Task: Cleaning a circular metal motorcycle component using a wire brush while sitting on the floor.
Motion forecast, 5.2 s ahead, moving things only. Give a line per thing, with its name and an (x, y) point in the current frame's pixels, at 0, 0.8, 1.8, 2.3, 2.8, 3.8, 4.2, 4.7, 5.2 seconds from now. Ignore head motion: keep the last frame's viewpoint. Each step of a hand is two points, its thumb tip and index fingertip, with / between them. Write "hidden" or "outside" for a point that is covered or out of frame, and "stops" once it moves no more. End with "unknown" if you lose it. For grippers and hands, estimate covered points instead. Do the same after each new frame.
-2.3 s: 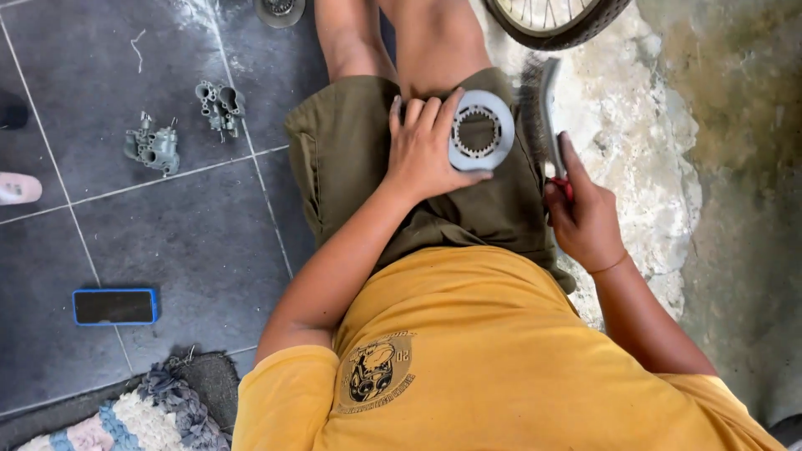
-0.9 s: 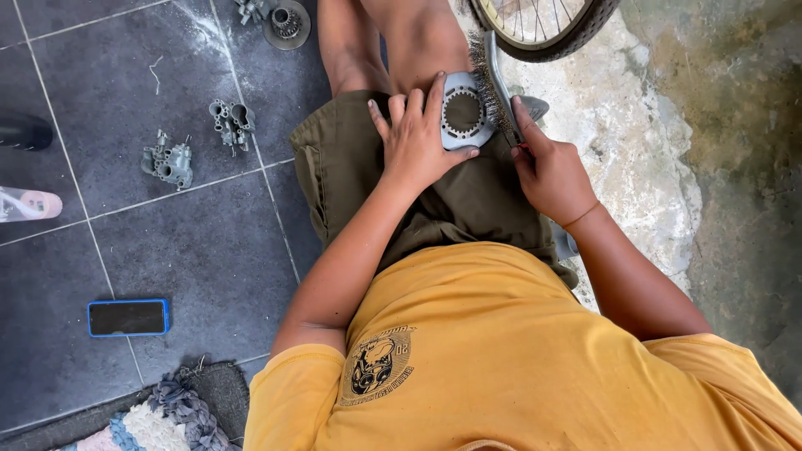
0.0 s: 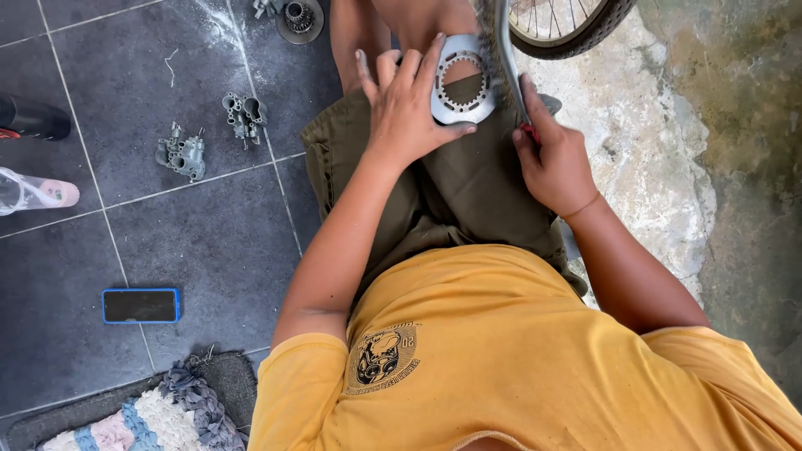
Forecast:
toothed metal ring plate: (462, 81) (455, 77) (455, 83) (445, 89) (445, 89) (444, 86) (445, 90) (457, 105) (457, 101)
wire brush with red grip: (511, 75) (494, 71) (490, 71) (481, 76) (482, 71) (485, 76) (489, 81) (505, 99) (497, 94)
left hand: (470, 129)/(440, 38) (461, 122)/(433, 35) (467, 120)/(430, 40) outside (385, 39)/outside (456, 129)/(429, 41) (441, 134)/(426, 44) (456, 150)/(435, 68) (458, 145)/(435, 65)
right hand: (524, 138)/(525, 79) (510, 132)/(509, 73) (502, 124)/(500, 68) (497, 140)/(492, 82) (499, 135)/(493, 76) (506, 136)/(498, 79) (510, 144)/(503, 85) (523, 158)/(520, 103) (519, 154)/(511, 98)

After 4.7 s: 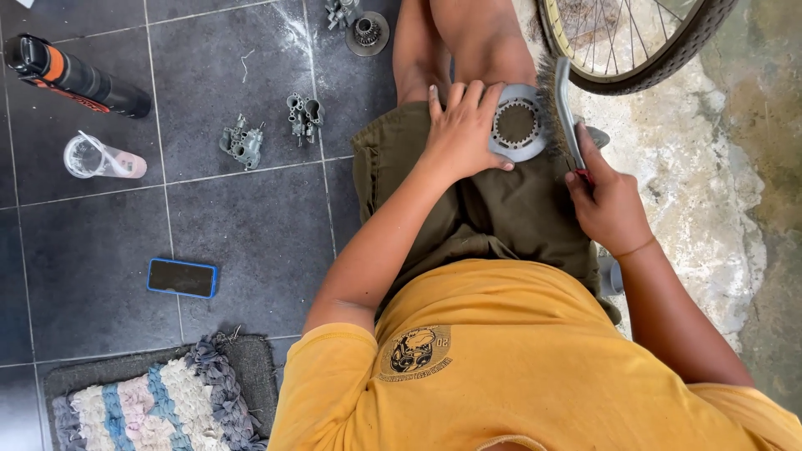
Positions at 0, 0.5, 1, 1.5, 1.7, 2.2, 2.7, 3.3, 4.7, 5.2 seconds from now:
wire brush with red grip: (565, 121) (559, 115) (567, 97) (555, 109) (555, 100) (554, 93) (554, 105) (554, 108) (564, 109) (554, 106)
right hand: (575, 180)/(580, 126) (572, 175)/(572, 120) (575, 159)/(578, 104) (569, 161)/(567, 112) (566, 156)/(566, 107) (561, 147)/(566, 96) (560, 161)/(567, 111) (563, 166)/(567, 113) (572, 169)/(578, 117) (564, 157)/(571, 105)

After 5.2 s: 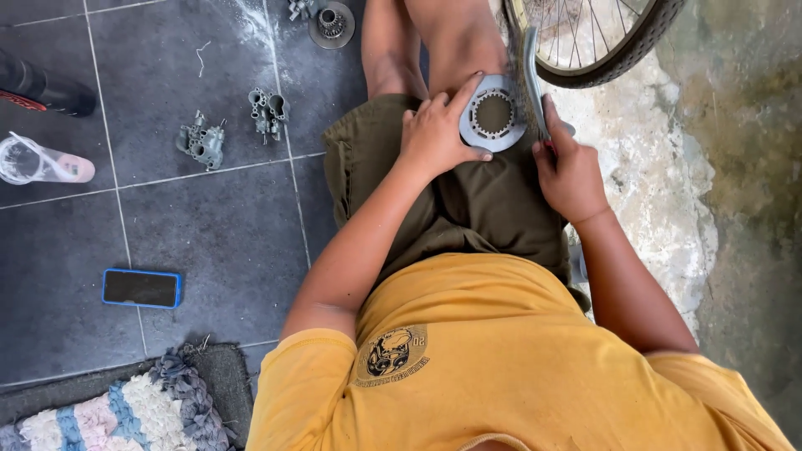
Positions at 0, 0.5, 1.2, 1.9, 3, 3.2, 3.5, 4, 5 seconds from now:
toothed metal ring plate: (493, 113) (497, 112) (496, 113) (496, 109) (504, 148) stops
wire brush with red grip: (533, 94) (532, 83) (540, 112) (538, 88) (566, 135) (537, 140) (540, 127) (525, 136) (532, 140)
left hand: (485, 156)/(480, 70) (487, 158)/(481, 74) (482, 156)/(480, 70) (485, 153)/(479, 70) (494, 189)/(491, 112) (494, 189)/(484, 115) (494, 189)/(483, 114) (494, 186)/(483, 112) (508, 188)/(476, 120)
right hand: (542, 146)/(549, 93) (543, 146)/(547, 92) (549, 167)/(554, 117) (547, 137)/(552, 86) (566, 189)/(579, 143) (551, 191)/(552, 142) (554, 184)/(552, 133) (544, 185)/(542, 136) (559, 194)/(546, 145)

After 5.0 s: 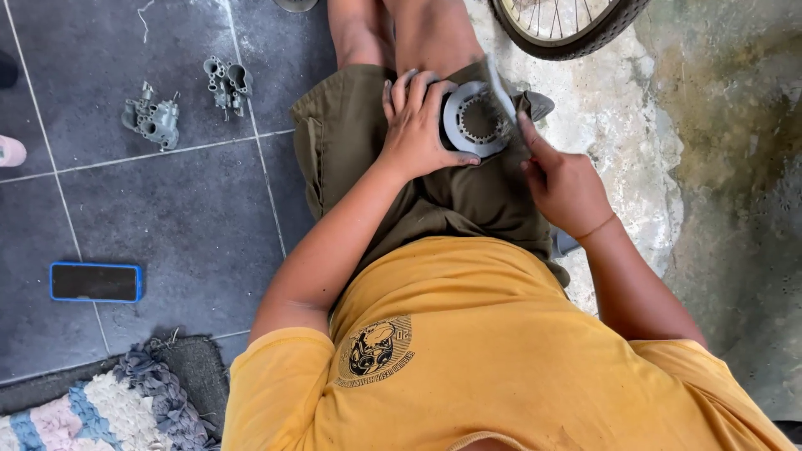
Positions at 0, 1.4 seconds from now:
wire brush with red grip: (509, 110) (554, 90)
left hand: (484, 162)/(450, 89) (472, 114)/(468, 95)
right hand: (535, 168)/(524, 116) (552, 160)/(569, 103)

